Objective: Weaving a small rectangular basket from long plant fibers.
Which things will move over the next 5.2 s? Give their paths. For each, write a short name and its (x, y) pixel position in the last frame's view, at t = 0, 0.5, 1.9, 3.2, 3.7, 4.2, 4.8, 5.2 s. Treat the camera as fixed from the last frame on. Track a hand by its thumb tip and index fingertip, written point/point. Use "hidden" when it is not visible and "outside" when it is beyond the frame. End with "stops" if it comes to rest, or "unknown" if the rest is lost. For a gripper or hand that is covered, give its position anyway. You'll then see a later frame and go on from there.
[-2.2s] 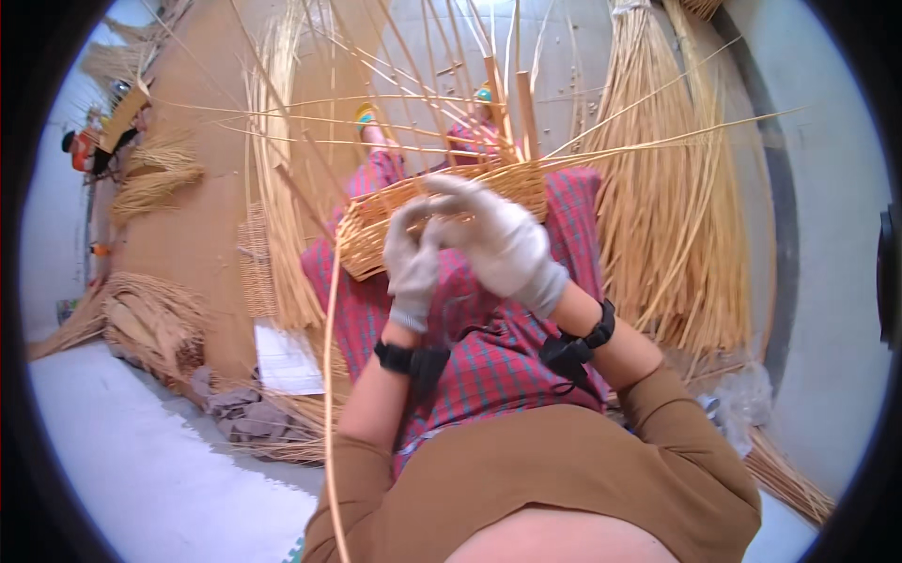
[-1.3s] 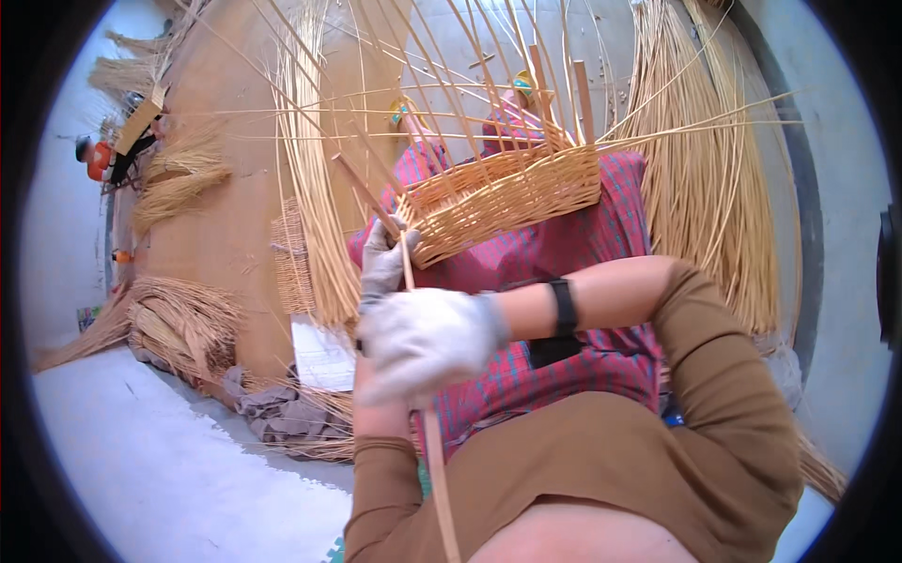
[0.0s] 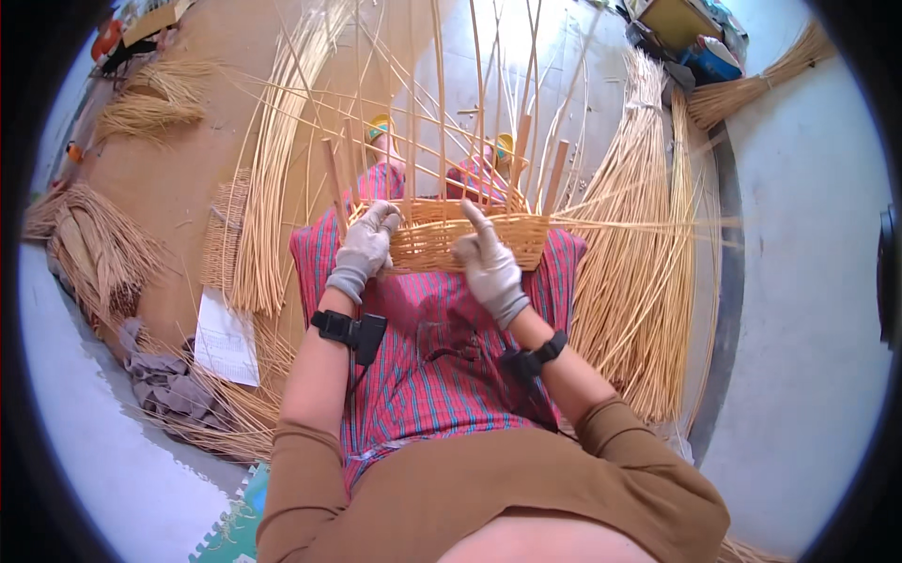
small rectangular wicker basket: (448, 235) (454, 235) (455, 242) (504, 166) (483, 170) (486, 185) stops
left hand: (397, 218)/(401, 217) (418, 212)/(413, 226) (497, 183)/(490, 173) (371, 111)/(399, 101) (409, 107)/(426, 112) (418, 111)/(443, 124) (420, 119)/(444, 129) (418, 122)/(442, 128)
right hand: (462, 241)/(471, 201) (513, 213)/(508, 205) (594, 209)/(595, 206) (624, 58)/(621, 76) (552, 149)/(557, 141) (541, 158)/(541, 150) (542, 149)/(541, 144) (530, 145)/(550, 135)

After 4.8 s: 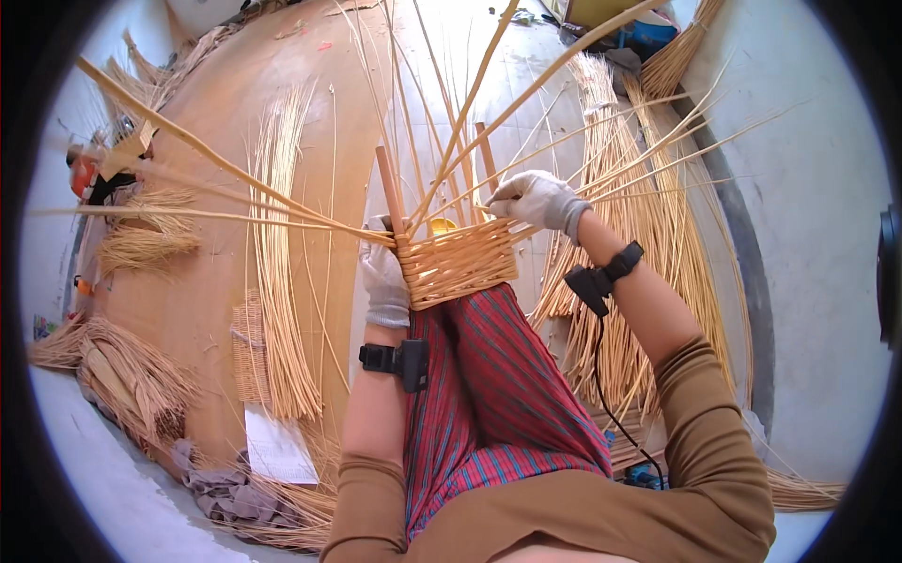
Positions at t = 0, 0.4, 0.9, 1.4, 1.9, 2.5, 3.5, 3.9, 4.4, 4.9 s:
small rectangular wicker basket: (457, 262) (456, 263) (455, 261) (458, 259) (462, 263) (462, 265) (460, 261) (462, 256) (414, 296) (433, 329)
left hand: (375, 224)/(399, 225) (374, 227)/(398, 224) (377, 224)/(396, 223) (397, 208)/(416, 219) (396, 219)/(412, 222) (375, 229)/(412, 227) (381, 229)/(408, 222) (373, 223)/(409, 215) (288, 275)/(341, 255) (345, 327)/(373, 320)
right hand: (495, 211)/(494, 204) (483, 211)/(500, 191) (485, 212)/(498, 209) (486, 215)/(499, 208) (481, 215)/(495, 209) (483, 213)/(494, 210) (482, 222)/(492, 211) (485, 210)/(493, 202) (421, 226)/(445, 213) (440, 298)/(477, 253)

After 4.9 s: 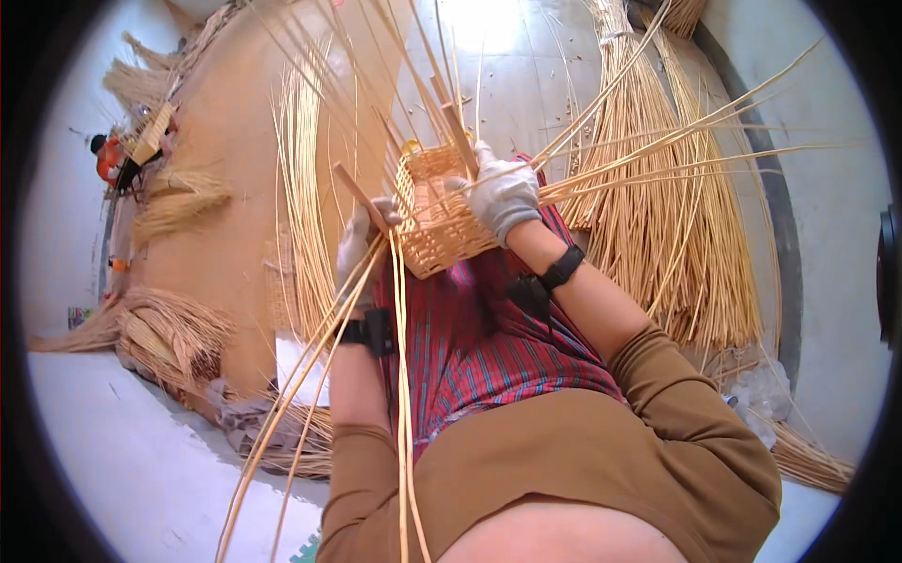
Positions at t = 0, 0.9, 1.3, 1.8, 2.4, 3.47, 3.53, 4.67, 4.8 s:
left hand: (358, 208)/(387, 206) (428, 272)/(421, 252) (435, 212)/(432, 213) (440, 207)/(443, 215) (419, 203)/(431, 217) (386, 252)/(380, 247) (384, 259)/(379, 255) (412, 251)/(411, 239) (389, 274)/(373, 242)
right hand: (448, 183)/(484, 145) (459, 177)/(510, 124) (486, 231)/(489, 205) (547, 148)/(547, 142) (486, 144)/(477, 119) (457, 274)/(439, 249) (442, 315)/(419, 296) (388, 341)/(394, 327) (406, 413)/(404, 387)

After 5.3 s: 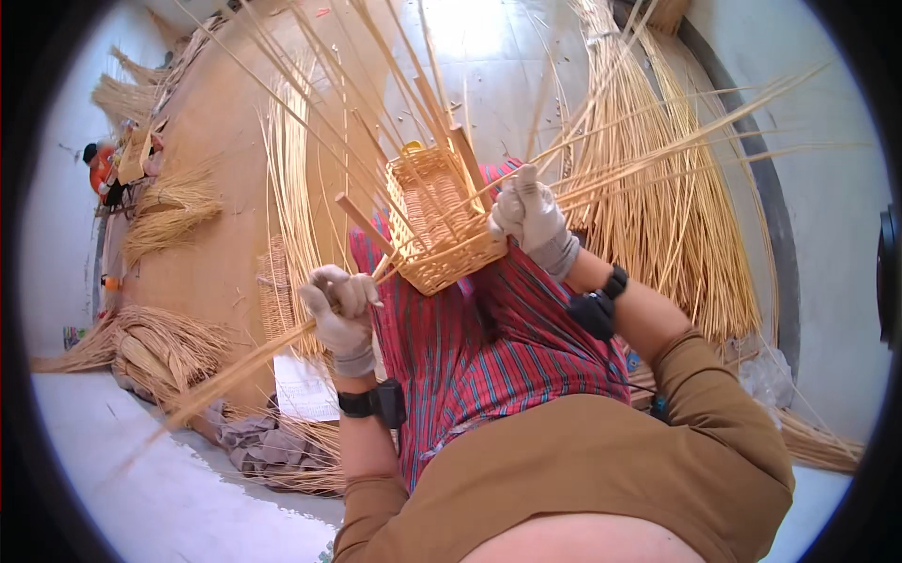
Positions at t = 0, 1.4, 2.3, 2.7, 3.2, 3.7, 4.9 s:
small rectangular wicker basket: (441, 218) (436, 235) (435, 213) (432, 220) (436, 223) (426, 229) (438, 224)
left hand: (300, 292)/(340, 272) (420, 238)/(407, 236) (453, 216)/(454, 231) (449, 243)/(444, 240) (384, 291)/(373, 273) (328, 302)/(366, 301) (386, 273)/(378, 268)
right hand: (496, 210)/(491, 218) (347, 164)/(309, 114) (458, 154)/(447, 124) (515, 177)/(507, 153) (358, 364)/(320, 339) (423, 230)/(410, 220) (398, 340)/(380, 319)

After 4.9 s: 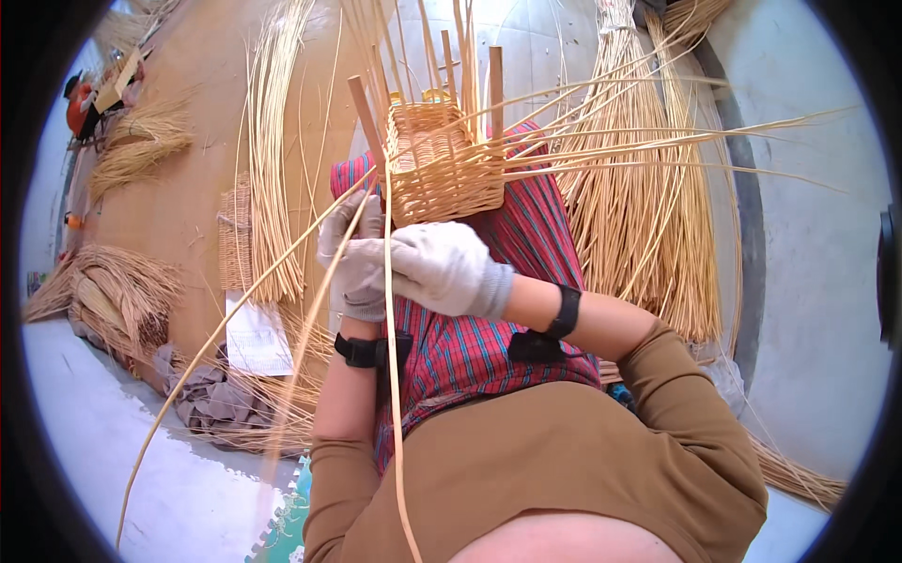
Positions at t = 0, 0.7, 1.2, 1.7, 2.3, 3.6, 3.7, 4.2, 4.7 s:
small rectangular wicker basket: (440, 163) (440, 161) (423, 159) (415, 162) (429, 158) (433, 166) (432, 159) (434, 155) (418, 173)
left hand: (372, 207)/(364, 201) (410, 185)/(399, 169) (408, 181)/(382, 168) (409, 172)/(396, 172) (454, 174)/(456, 163) (442, 168)/(440, 151) (419, 152)/(421, 136) (538, 94)/(488, 42) (394, 211)/(378, 183)
right hand: (379, 283)/(362, 256) (560, 132)/(545, 135) (492, 215)/(481, 206) (364, 90)/(341, 38) (526, 126)/(519, 107) (485, 135)/(478, 96) (474, 132)/(473, 106) (466, 123)/(475, 119) (436, 122)/(435, 91)

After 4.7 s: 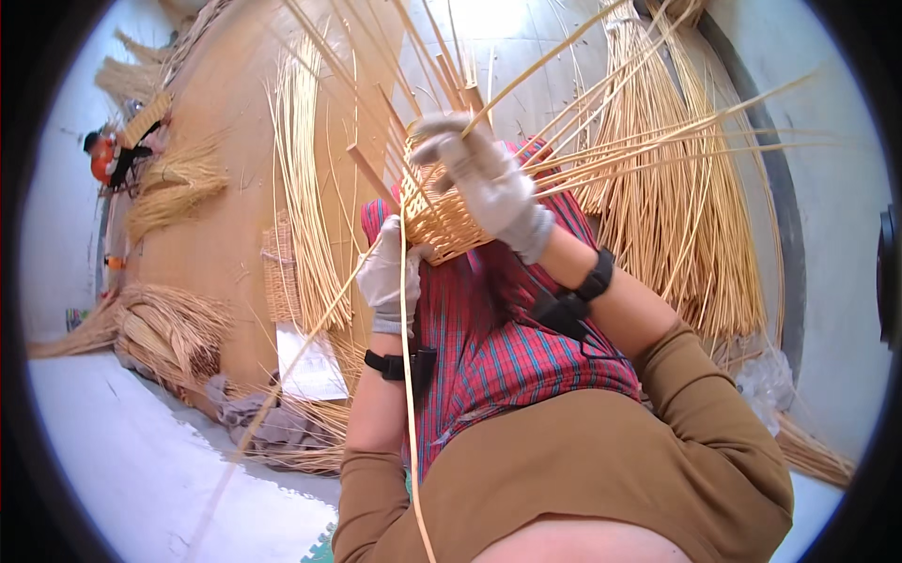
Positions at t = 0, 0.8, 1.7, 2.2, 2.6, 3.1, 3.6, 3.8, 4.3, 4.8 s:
small rectangular wicker basket: (444, 205) (458, 199) (458, 192) (460, 189) (458, 211) (460, 191) (462, 178) (461, 186) (459, 192) (465, 188)
left hand: (426, 244)/(407, 220) (446, 184)/(446, 187) (426, 221)/(387, 182) (437, 225)/(417, 217) (437, 215)/(423, 214) (428, 219)/(409, 214) (481, 181)/(482, 187) (479, 198)/(469, 184) (437, 230)/(415, 223) (453, 189)/(455, 196)
right hand: (448, 161)/(443, 131) (434, 123)/(424, 73) (446, 390)/(456, 364) (518, 178)/(507, 167) (399, 141)/(368, 107) (505, 144)/(519, 100) (480, 87)/(467, 34) (535, 153)/(528, 124) (549, 165)/(547, 161) (449, 107)/(432, 79)

